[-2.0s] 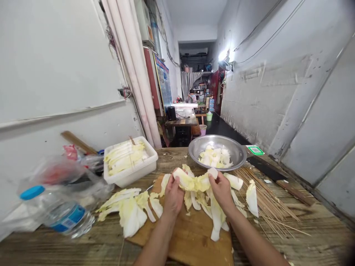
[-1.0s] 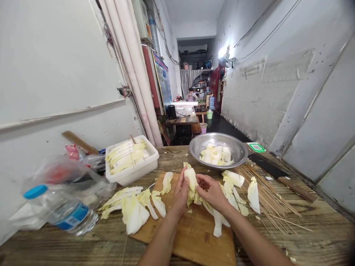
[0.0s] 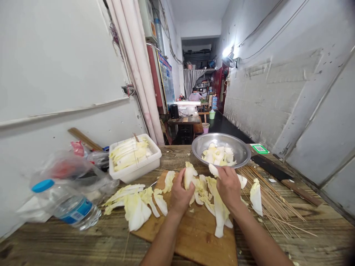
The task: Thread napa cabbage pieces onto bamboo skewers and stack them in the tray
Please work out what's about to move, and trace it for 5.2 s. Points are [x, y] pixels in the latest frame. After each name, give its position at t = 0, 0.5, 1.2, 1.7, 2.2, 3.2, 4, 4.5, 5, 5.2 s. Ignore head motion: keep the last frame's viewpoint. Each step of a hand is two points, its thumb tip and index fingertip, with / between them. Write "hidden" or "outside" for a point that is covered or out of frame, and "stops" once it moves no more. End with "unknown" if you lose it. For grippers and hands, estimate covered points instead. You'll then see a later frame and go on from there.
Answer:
napa cabbage heart: [190, 176] [195, 179] [200, 181] [194, 181] [193, 179] [197, 178] [200, 182] [202, 186] [188, 181] [195, 184]
pale yellow cabbage leaf: hidden hidden [203, 179] [216, 173] hidden hidden hidden hidden hidden hidden
left hand: [191, 182]/[186, 170] [195, 181]/[195, 171] [201, 189]/[197, 174] [194, 182]/[192, 173] [190, 178]/[190, 169] [198, 183]/[192, 168] [204, 192]/[195, 169] unknown
right hand: [220, 176]/[213, 170] [198, 188]/[194, 180] [205, 187]/[201, 184] [222, 175]/[218, 172] [203, 181]/[200, 175] [203, 189]/[198, 174] [206, 190]/[197, 178] [211, 175]/[208, 175] [204, 179]/[204, 170] [198, 187]/[196, 180]

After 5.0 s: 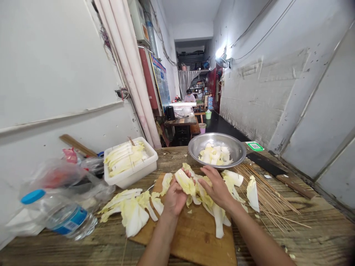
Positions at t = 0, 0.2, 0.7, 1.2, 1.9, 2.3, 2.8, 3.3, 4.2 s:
napa cabbage heart: [185, 182] [192, 185] [197, 184] [196, 183] [181, 185] [183, 186] [193, 186] stops
pale yellow cabbage leaf: hidden hidden hidden [201, 182] [211, 173] [206, 179] hidden hidden hidden
pale yellow cabbage leaf: hidden hidden hidden hidden hidden hidden [196, 183] [204, 184] hidden
left hand: [185, 186]/[184, 170] [191, 187]/[192, 171] [196, 186]/[194, 172] [196, 185]/[196, 174] [183, 181]/[192, 179] [182, 177]/[194, 174] [194, 182]/[195, 174] [197, 184]/[199, 180] [188, 179]/[189, 173]
right hand: [201, 180]/[200, 170] [195, 188]/[192, 181] [203, 186]/[197, 178] [205, 183]/[198, 182] [216, 172]/[210, 167] [199, 183]/[197, 179] [199, 191]/[195, 189] [209, 177]/[203, 173] [198, 184]/[193, 185]

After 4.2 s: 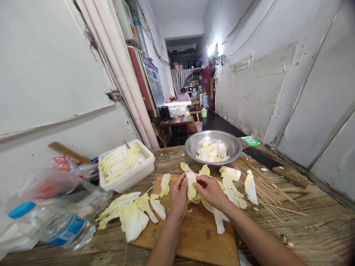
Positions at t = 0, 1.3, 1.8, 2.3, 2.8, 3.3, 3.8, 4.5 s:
napa cabbage heart: [191, 185] [186, 181] [192, 190] [197, 188] [190, 228] [189, 230] stops
cleaver with wooden handle: [267, 161] [267, 161] [267, 161] [265, 159] [274, 169] [233, 245] [226, 241] [262, 183]
small yellow cabbage leaf: [194, 183] [214, 166] hidden hidden hidden hidden hidden hidden
left hand: [186, 178]/[187, 172] [185, 179]/[190, 172] [193, 188]/[196, 182] [195, 184]/[198, 179] [191, 237]/[191, 226] [189, 237]/[189, 229] [188, 236]/[189, 230] [189, 238]/[188, 220]
right hand: [196, 182]/[191, 184] [216, 166]/[212, 170] [226, 183]/[227, 183] [272, 167]/[275, 164] [283, 186]/[287, 194] [256, 265]/[253, 265] [243, 253]/[251, 263] [288, 209]/[288, 212]

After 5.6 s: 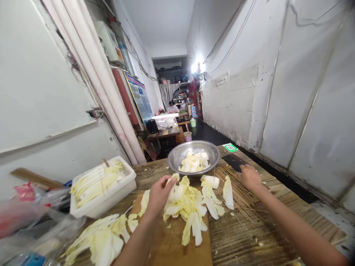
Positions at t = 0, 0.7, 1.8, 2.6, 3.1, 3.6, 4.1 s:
napa cabbage heart: [174, 180] [181, 174] [174, 176] [175, 179] [176, 181] stops
cleaver with wooden handle: [237, 164] [243, 168] stops
right hand: [236, 171]/[238, 169] [179, 181]/[177, 178] [191, 161]/[192, 150] [183, 182]/[181, 179] [182, 182]/[180, 178] [181, 181]/[180, 183] [178, 183]/[176, 180]

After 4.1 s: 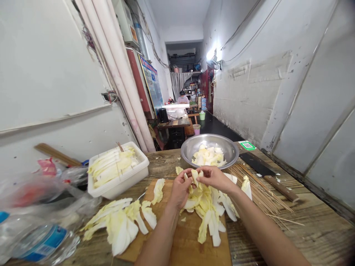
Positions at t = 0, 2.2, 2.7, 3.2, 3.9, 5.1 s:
napa cabbage heart: [192, 177] hidden [197, 185] [190, 182] [189, 180] [171, 171]

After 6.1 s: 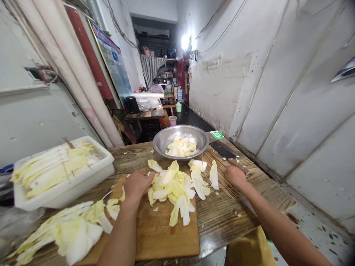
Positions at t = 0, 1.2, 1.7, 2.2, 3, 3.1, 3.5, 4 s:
broad white cabbage piece: [214, 175] [214, 175] [214, 175] [214, 175] [214, 175] [214, 175] [214, 175] [219, 169]
bamboo skewer: hidden [220, 199] [214, 205] [206, 213] hidden hidden hidden [232, 153]
left hand: [152, 172]/[148, 180] [153, 254]/[158, 237] [88, 260]/[99, 244] [125, 219]/[133, 210] outside/[51, 264] outside/[64, 258] outside/[74, 259] outside/[85, 256]

